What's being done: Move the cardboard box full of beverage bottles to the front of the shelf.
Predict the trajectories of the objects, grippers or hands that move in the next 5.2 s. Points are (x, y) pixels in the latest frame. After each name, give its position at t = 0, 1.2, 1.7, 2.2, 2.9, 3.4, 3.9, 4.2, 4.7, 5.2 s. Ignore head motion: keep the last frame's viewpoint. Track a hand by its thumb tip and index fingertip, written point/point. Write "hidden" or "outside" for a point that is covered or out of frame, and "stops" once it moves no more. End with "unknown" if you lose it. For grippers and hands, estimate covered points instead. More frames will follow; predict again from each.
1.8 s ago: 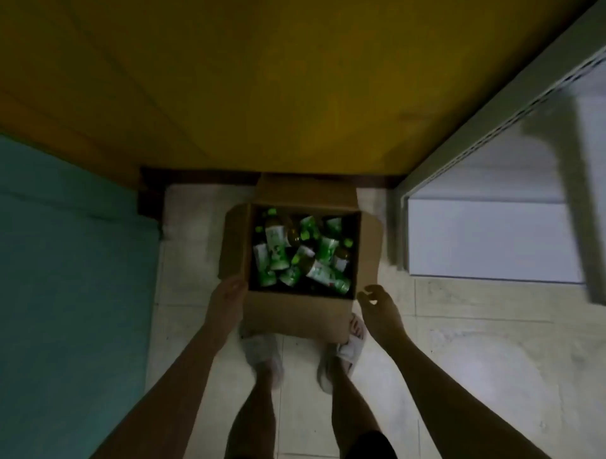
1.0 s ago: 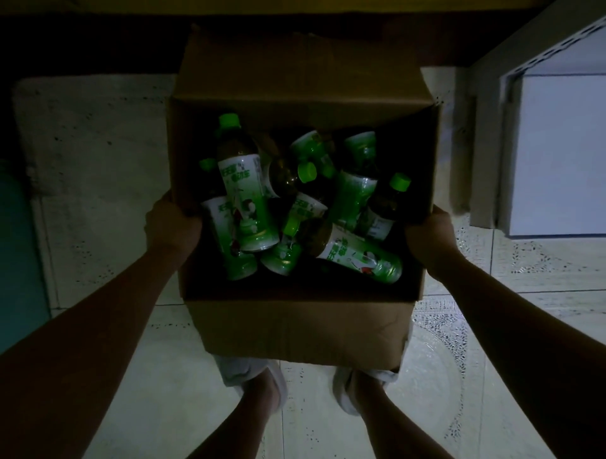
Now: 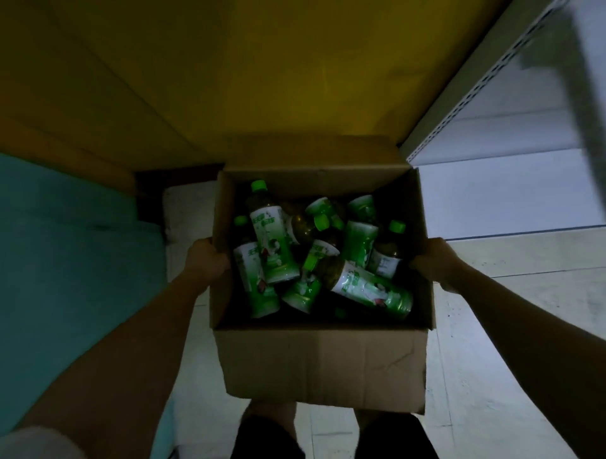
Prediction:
open cardboard box: (322, 251) outside hidden hidden hidden hidden hidden hidden hidden hidden
left hand: (226, 261)/(224, 262) outside outside outside outside outside outside unknown
right hand: (416, 265)/(413, 264) outside unknown

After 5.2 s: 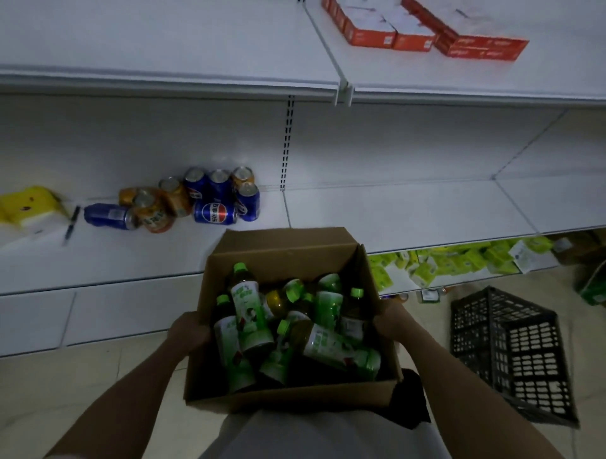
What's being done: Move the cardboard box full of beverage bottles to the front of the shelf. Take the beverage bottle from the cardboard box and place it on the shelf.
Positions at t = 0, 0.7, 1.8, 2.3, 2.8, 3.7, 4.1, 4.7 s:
open cardboard box: (292, 324) (381, 328) (357, 344) (336, 342) (347, 342) stops
green tea bottle: (249, 309) (249, 309) (249, 309) (249, 309) (249, 309) (249, 309) (313, 334) (321, 332)
green tea bottle: (330, 347) (330, 347) (330, 347) (330, 347) (330, 347) (356, 356) (351, 354) (351, 340)
left hand: (210, 332)/(207, 336) (326, 364)/(320, 364) (311, 351)/(312, 351) (300, 348)/(298, 348) (317, 320)/(312, 316) (332, 355)/(325, 352) (326, 340)/(309, 335) (334, 339)/(314, 331)
right hand: (379, 319)/(378, 321) (447, 311)/(458, 308) (399, 334)/(401, 336) (373, 336)/(373, 336) (378, 318)/(377, 320) (356, 357)/(354, 352) (351, 361)/(346, 343) (348, 345)/(344, 335)

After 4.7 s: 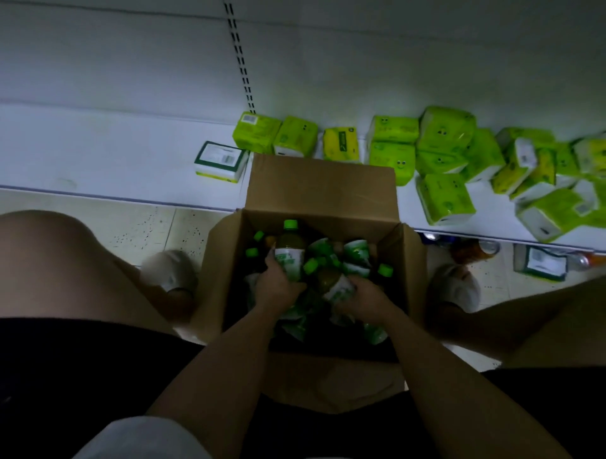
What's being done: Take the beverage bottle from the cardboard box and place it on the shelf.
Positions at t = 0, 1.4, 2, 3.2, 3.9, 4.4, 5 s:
green tea bottle: (289, 263) (251, 21) outside outside outside outside outside
green tea bottle: (342, 294) (390, 6) hidden outside outside outside outside
left hand: (307, 282)/(273, 258) outside unknown

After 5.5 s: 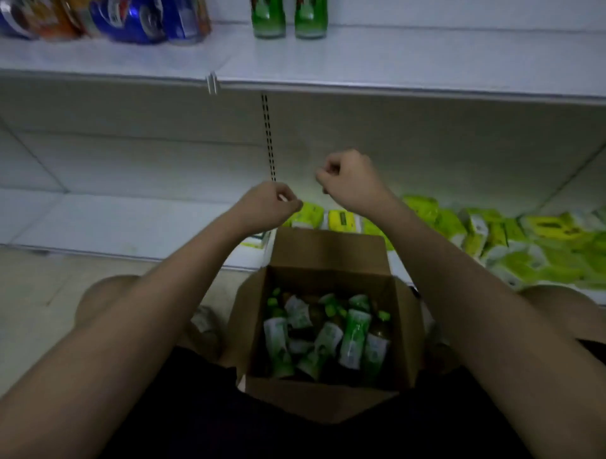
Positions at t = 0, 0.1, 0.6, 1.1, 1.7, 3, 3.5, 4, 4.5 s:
green tea bottle: (276, 339) (276, 339) (277, 323) (277, 329) (285, 325) (309, 161) outside (309, 1) (315, 9)
green tea bottle: (325, 342) (325, 342) (323, 329) (324, 332) (327, 331) (380, 180) outside (423, 5) (422, 12)
left hand: (302, 201)/(297, 207) (303, 240)/(298, 244) (292, 335)/(272, 326) (294, 338)/(262, 334) (300, 335)/(273, 328) (321, 183)/(320, 157) outside outside (326, 33)/outside
right hand: (321, 174)/(326, 187) (323, 220)/(323, 228) (332, 335)/(334, 345) (310, 340)/(313, 343) (318, 340)/(326, 345) (384, 193)/(375, 176) outside outside (412, 10)/outside

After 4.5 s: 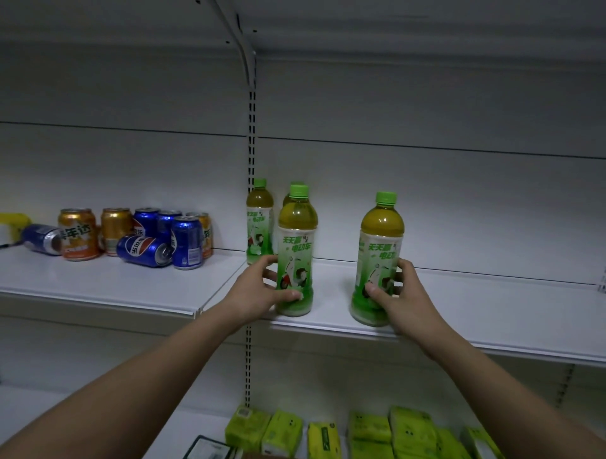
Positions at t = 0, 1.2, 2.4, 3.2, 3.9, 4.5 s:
green tea bottle: (296, 251) (316, 226) (316, 242) stops
green tea bottle: (378, 258) (353, 231) (349, 238) stops
left hand: (302, 292)/(285, 257) (321, 254)/(306, 243) (317, 271)/(301, 263) outside outside outside
right hand: (367, 282)/(383, 257) (342, 258)/(355, 238) (348, 270)/(354, 275) outside outside outside

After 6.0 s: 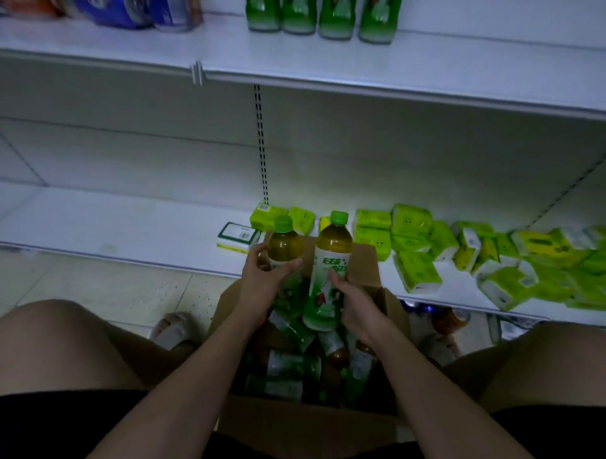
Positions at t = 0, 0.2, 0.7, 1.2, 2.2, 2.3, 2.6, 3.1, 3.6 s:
green tea bottle: (285, 265) (284, 224) outside outside outside outside outside outside outside
green tea bottle: (329, 272) (348, 237) outside outside outside outside outside outside outside
left hand: (301, 262)/(277, 246) (301, 216)/(277, 194) outside outside (413, 35)/outside (418, 35)/(391, 3) (431, 28)/(407, 9) (426, 24)/(411, 9) (432, 22)/(418, 25)
right hand: (325, 272)/(317, 269) (344, 227)/(323, 232) (454, 21)/(429, 35) outside (460, 17)/outside (461, 16)/outside (455, 12)/outside (451, 5)/outside (462, 17)/(485, 15)

